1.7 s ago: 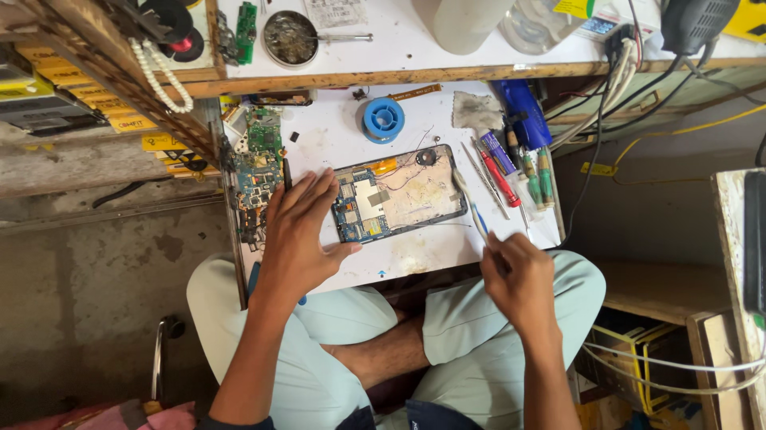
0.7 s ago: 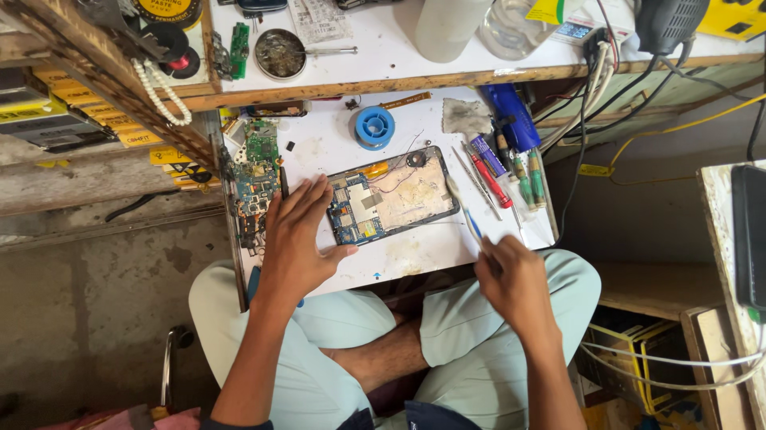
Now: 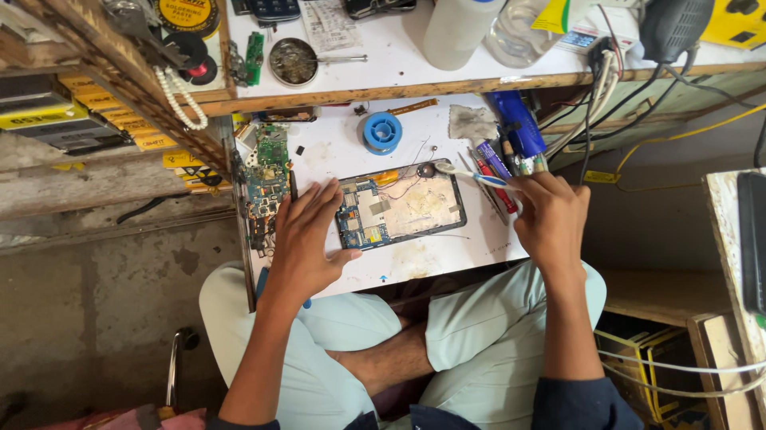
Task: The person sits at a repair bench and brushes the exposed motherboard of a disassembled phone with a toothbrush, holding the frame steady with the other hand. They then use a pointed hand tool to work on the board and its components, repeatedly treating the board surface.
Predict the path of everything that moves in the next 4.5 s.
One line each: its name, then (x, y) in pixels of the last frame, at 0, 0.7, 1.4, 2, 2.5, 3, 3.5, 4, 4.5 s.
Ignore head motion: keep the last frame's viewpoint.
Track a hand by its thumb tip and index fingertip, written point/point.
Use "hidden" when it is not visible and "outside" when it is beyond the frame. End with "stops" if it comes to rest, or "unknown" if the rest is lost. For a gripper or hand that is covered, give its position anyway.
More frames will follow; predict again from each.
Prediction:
blue and white toothbrush: (487, 180) (477, 183) (469, 224) (452, 241) (424, 265) (406, 271) (420, 266) (395, 278) (385, 245)
right hand: (526, 201)/(510, 184) (509, 209)/(496, 190) (477, 257)/(475, 243) (457, 268)/(457, 264) (436, 294)/(437, 290) (414, 305)/(413, 291) (428, 301)/(428, 290) (408, 306)/(407, 293) (400, 280)/(398, 265)

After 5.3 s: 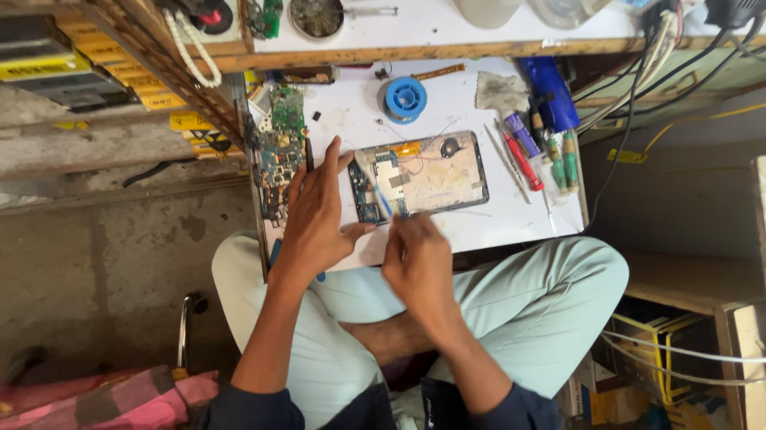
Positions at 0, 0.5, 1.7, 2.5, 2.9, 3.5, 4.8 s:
blue and white toothbrush: (383, 202) (410, 200) (412, 207) (405, 211) (407, 213) (436, 237) (478, 239)
left hand: (372, 231)/(333, 139) (368, 232)/(356, 163) (367, 231)/(356, 166) (365, 230)/(356, 165) (367, 230)/(355, 165) (365, 228)/(352, 161) (358, 229)/(346, 159)
right hand: (397, 234)/(393, 219) (424, 232)/(422, 213) (435, 240)/(431, 227) (416, 244)/(415, 234) (417, 246)/(418, 238) (447, 261)/(451, 256) (478, 265)/(482, 257)

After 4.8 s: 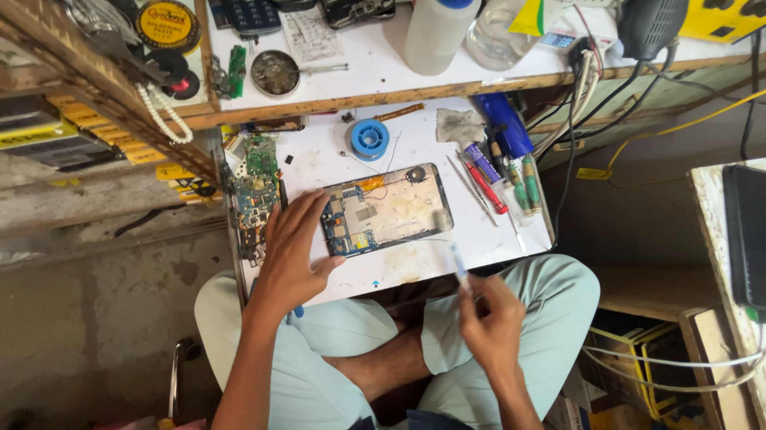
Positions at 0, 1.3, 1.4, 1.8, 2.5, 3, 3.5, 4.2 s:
blue and white toothbrush: (460, 263) (323, 209) (304, 207) (293, 217) stops
left hand: (341, 261)/(324, 195) (311, 233)/(308, 216) (289, 240)/(288, 233) (264, 278)/(261, 323) (547, 417)/(521, 417) (566, 410)/(542, 407) (556, 425)/(540, 421) (434, 340)/(423, 337)
right hand: (462, 289)/(465, 281) (348, 249)/(336, 235) (321, 253)/(313, 235) (305, 256)/(299, 245) (396, 247)/(415, 263) stops

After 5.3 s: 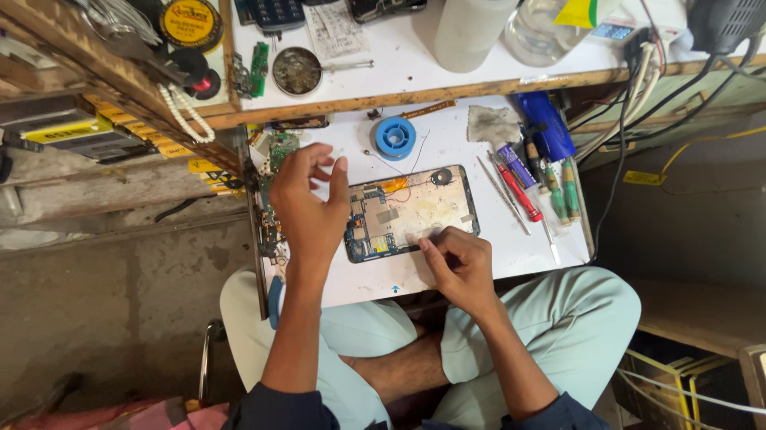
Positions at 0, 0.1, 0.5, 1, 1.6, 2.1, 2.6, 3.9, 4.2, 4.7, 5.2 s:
small round metal tin of flux: (297, 72) (297, 72) (297, 72) (297, 72) (297, 72) (297, 72) (306, 64) (388, 211) (390, 213) (393, 213) (384, 202)
thin pointed metal tool: (345, 67) (345, 67) (345, 67) (354, 65) (351, 64) (364, 55) (370, 63) (431, 206) (431, 210) (430, 211) (432, 197)
left hand: (343, 166)/(331, 155) (348, 174)/(337, 165) (391, 216)/(378, 203) (395, 217)/(385, 203) (399, 216)/(388, 203) (328, 101)/(276, 52) (334, 92)/(277, 17) (397, 231)/(366, 191) (398, 233)/(367, 192) (400, 233)/(368, 191) (392, 222)/(359, 180)
right hand: (422, 239)/(435, 256) (423, 228)/(430, 233) (370, 72)/(362, 46) (380, 73)/(368, 59) (378, 69)/(364, 57) (383, 58)/(379, 49) (385, 68)/(382, 60) (448, 203)/(440, 194) (446, 205)/(439, 198) (442, 208)/(436, 198) (445, 198)/(441, 187)

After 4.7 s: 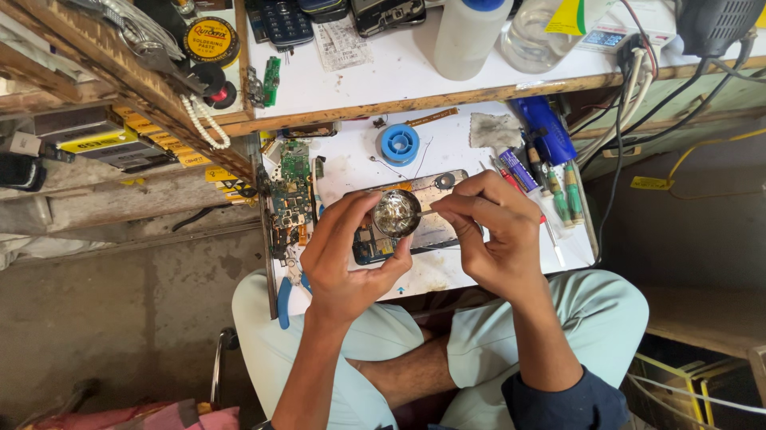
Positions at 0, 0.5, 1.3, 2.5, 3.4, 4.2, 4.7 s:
small round metal tin of flux: (396, 213) (387, 203) (304, 76) stops
thin pointed metal tool: (432, 211) (434, 199) (487, 168) (483, 179) (483, 177) (479, 223) (472, 221)
left hand: (405, 235)/(373, 194) (397, 225)/(365, 183) (343, 139)/(311, 128) (407, 186)/(401, 169) (423, 173)/(419, 164) (415, 226)/(432, 217) (419, 227)/(437, 216)
right hand: (446, 210)/(439, 201) (448, 201)/(444, 190) (500, 175)/(499, 165) (489, 189)/(484, 188) (501, 183)/(496, 181) (482, 226)/(478, 223) (478, 224)/(476, 220)

